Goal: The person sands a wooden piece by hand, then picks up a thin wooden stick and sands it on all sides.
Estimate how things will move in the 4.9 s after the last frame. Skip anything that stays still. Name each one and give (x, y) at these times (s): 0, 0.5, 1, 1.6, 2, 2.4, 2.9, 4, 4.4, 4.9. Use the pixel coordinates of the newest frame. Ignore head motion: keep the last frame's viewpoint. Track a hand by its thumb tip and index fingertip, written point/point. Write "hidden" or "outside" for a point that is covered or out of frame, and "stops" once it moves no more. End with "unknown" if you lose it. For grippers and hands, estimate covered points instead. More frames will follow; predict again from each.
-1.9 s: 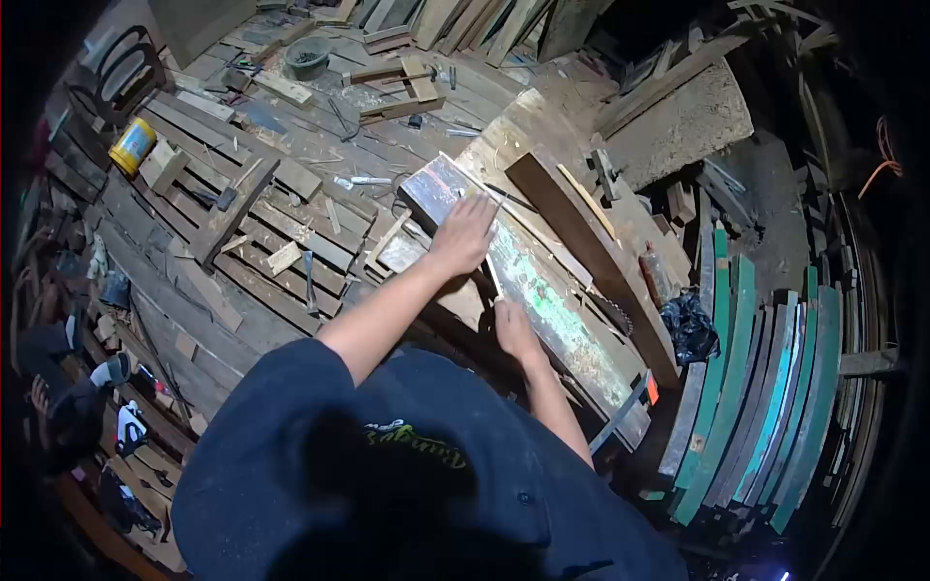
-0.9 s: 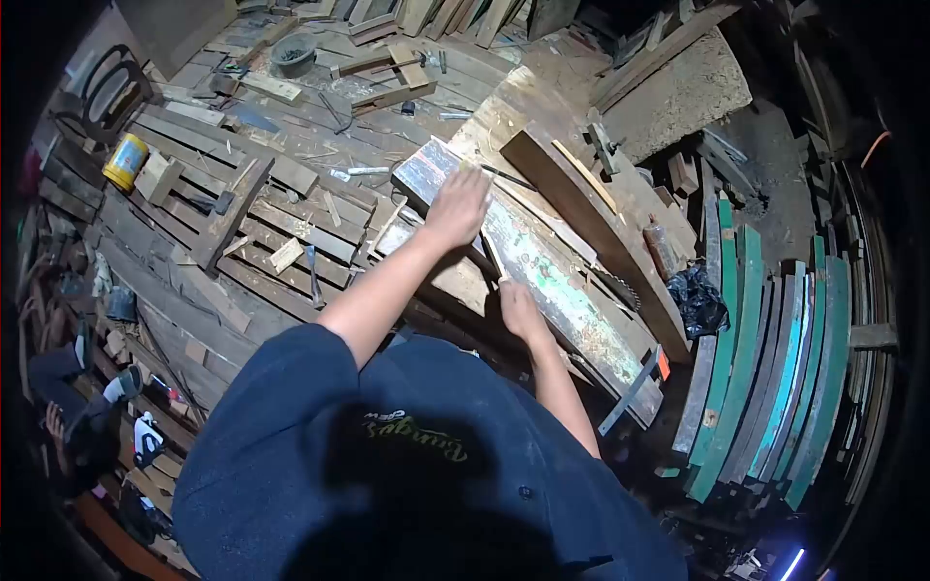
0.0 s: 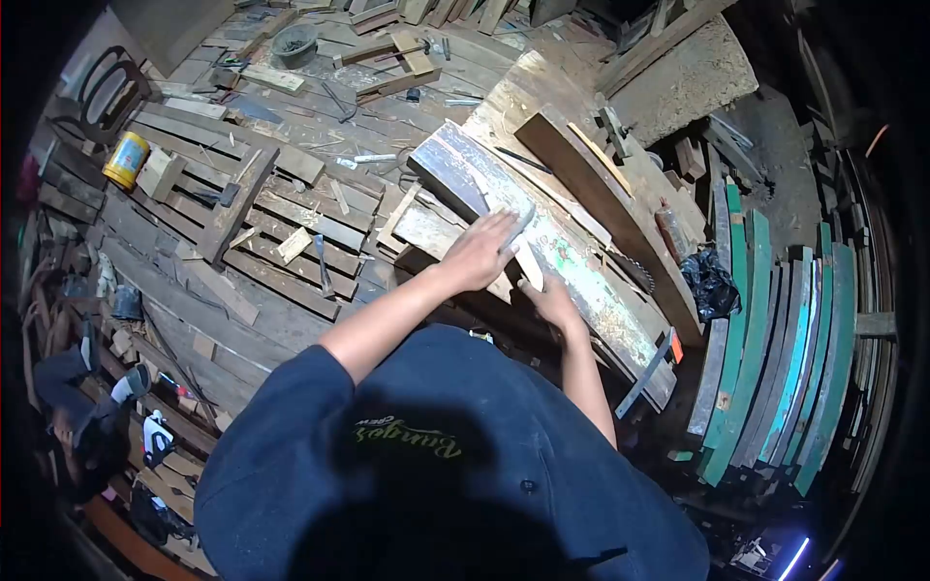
sandpaper-covered sanding block: (513, 225) (507, 209) (509, 184) (509, 180) (506, 185) (507, 188) (539, 222) (509, 218) stops
thin curved pale wooden stick: (520, 251) (518, 245) (519, 244) (542, 255) (558, 262) (551, 257) (549, 248) (537, 245) (539, 243) (543, 240)
left hand: (512, 244)/(514, 212) (514, 215)/(516, 191) (515, 200)/(508, 171) (517, 198)/(505, 166) (512, 202)/(501, 173) (515, 207)/(504, 175) (545, 243)/(541, 215) (523, 222)/(520, 194) stops
right hand: (521, 281)/(527, 277) (522, 283)/(530, 278) (535, 287)/(535, 280) (564, 306)/(565, 295) (579, 310)/(585, 288) (572, 301)/(578, 281) (573, 282)/(575, 262) stops

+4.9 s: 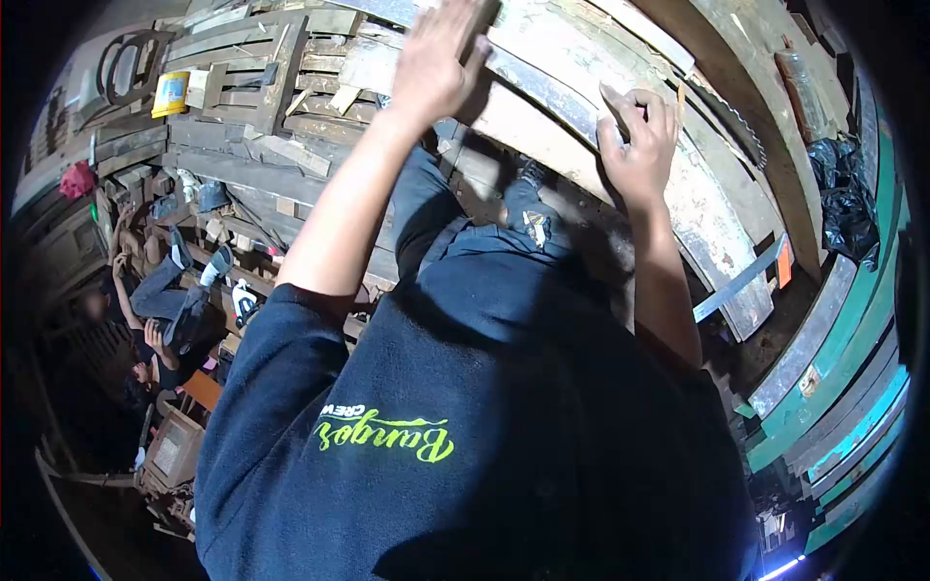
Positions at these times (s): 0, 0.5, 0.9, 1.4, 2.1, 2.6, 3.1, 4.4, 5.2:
sandpaper-covered sanding block: (477, 23) (454, 15) (455, 13) (453, 7) outside outside outside (533, 62) (533, 70)
thin curved pale wooden stick: (545, 51) (541, 50) (543, 50) (544, 51) (537, 57) (535, 55) (541, 57) (566, 74) (562, 69)
left hand: (481, 36)/outside (469, 18)/outside (470, 18)/outside unknown

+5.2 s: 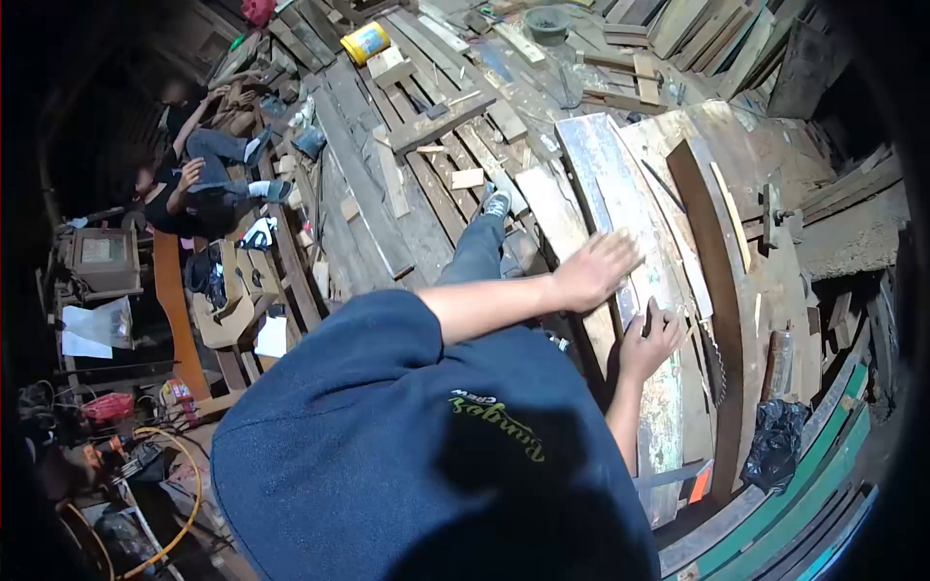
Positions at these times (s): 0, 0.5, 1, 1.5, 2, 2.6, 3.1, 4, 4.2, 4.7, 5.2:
sandpaper-covered sanding block: (625, 263) (626, 250) (619, 242) (626, 211) (622, 221) (567, 213) (531, 206) (568, 240) (561, 237) (563, 250) (572, 252)
thin curved pale wooden stick: (638, 273) (638, 273) (636, 264) (639, 262) (636, 259) (641, 259) (626, 260) stops
left hand: (624, 275)/(635, 242) (620, 269)/(630, 233) (618, 258)/(630, 226) (622, 248)/(633, 216) (612, 234)/(630, 207) (573, 235)/(572, 212) (530, 209)/(535, 209) (563, 224)/(580, 229) (555, 223)/(572, 226) (560, 235)/(575, 235) (569, 239)/(582, 244)

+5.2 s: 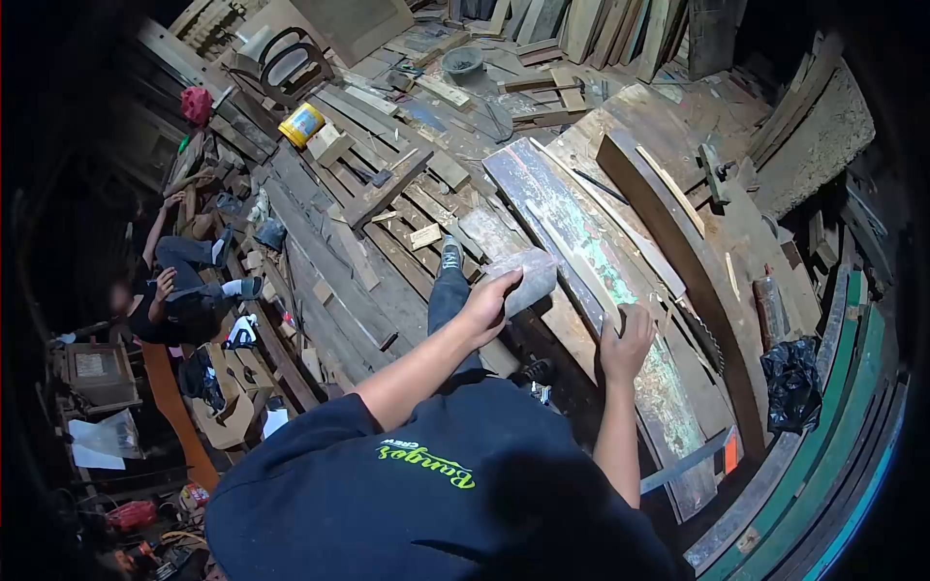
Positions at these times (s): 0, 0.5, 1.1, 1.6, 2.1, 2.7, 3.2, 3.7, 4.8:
sandpaper-covered sanding block: (525, 279) (530, 283) (534, 282) (537, 283) (542, 279) (539, 278) (580, 261) (583, 236) (582, 242)
left hand: (518, 268)/(533, 268) (523, 271)/(536, 270) (527, 272)/(539, 272) (530, 273)/(544, 272) (537, 267)/(548, 270) (533, 269)/(543, 271) (581, 271)/(582, 237) (589, 254)/(587, 219) (582, 247)/(588, 218)

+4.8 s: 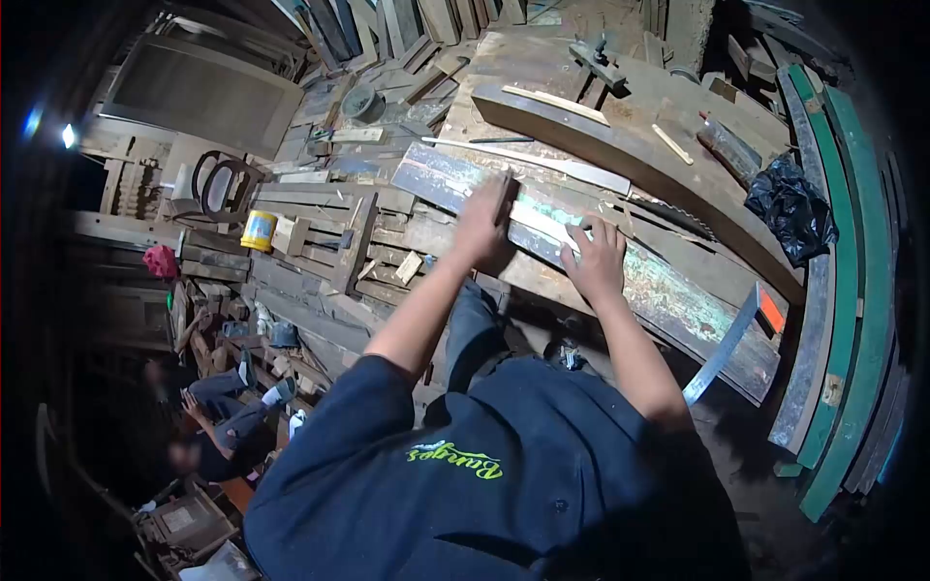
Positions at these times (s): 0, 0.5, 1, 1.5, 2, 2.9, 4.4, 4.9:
sandpaper-covered sanding block: (503, 199) (495, 192) (502, 209) (454, 190) (457, 224) (345, 182) (425, 173) (425, 173)
thin curved pale wooden stick: (533, 221) (533, 220) (537, 221) (515, 209) (541, 202) (431, 165) (422, 198) (417, 198)
left hand: (504, 203)/(496, 176) (503, 210)/(494, 180) (493, 216)/(492, 183) (478, 209)/(469, 183) (466, 237)/(472, 220) (334, 180)/(354, 164) (358, 188)/(364, 187) (348, 180)/(353, 173)
right hand: (567, 248)/(570, 229) (568, 247)/(571, 227) (569, 249)/(572, 230) (568, 249)/(571, 230) (578, 245)/(582, 230) (402, 178)/(418, 166) (502, 195)/(497, 190) (520, 211)/(515, 206)

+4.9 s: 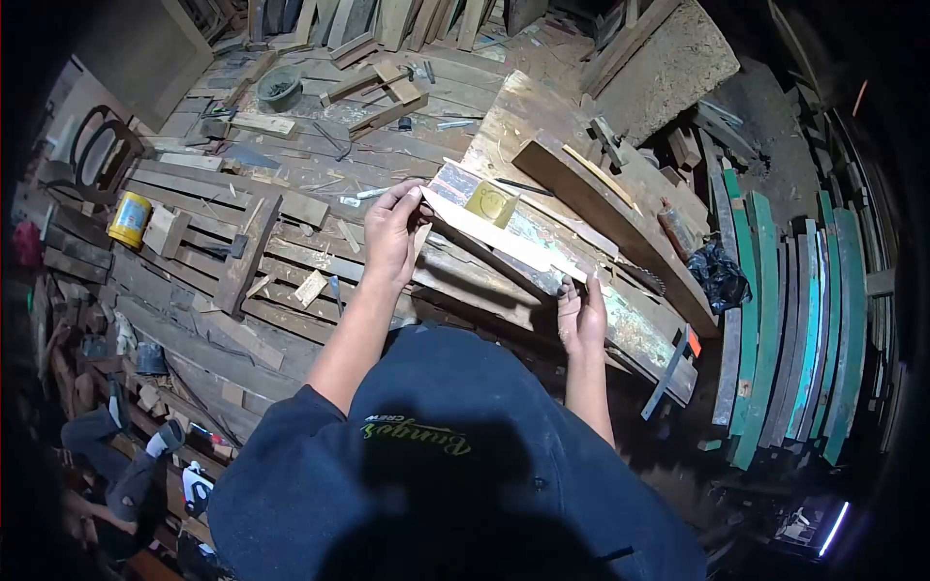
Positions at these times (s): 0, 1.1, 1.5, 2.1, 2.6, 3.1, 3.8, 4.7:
thin curved pale wooden stick: (501, 240) (501, 231) (503, 233) (493, 232) (472, 249) (466, 241) (524, 247) (546, 263)
left hand: (418, 191)/(422, 184) (412, 200)/(416, 190) (414, 199)/(412, 193) (397, 201)/(400, 198) (387, 199)/(389, 193) (390, 188)/(389, 184) (455, 194)/(451, 188) (481, 228)/(474, 223)
right hand: (595, 275)/(580, 266) (599, 278)/(586, 263) (597, 285)/(589, 270) (590, 290)/(586, 278) (554, 298)/(553, 290) (543, 305)/(542, 303) (581, 328)/(578, 320) (610, 306)/(606, 298)

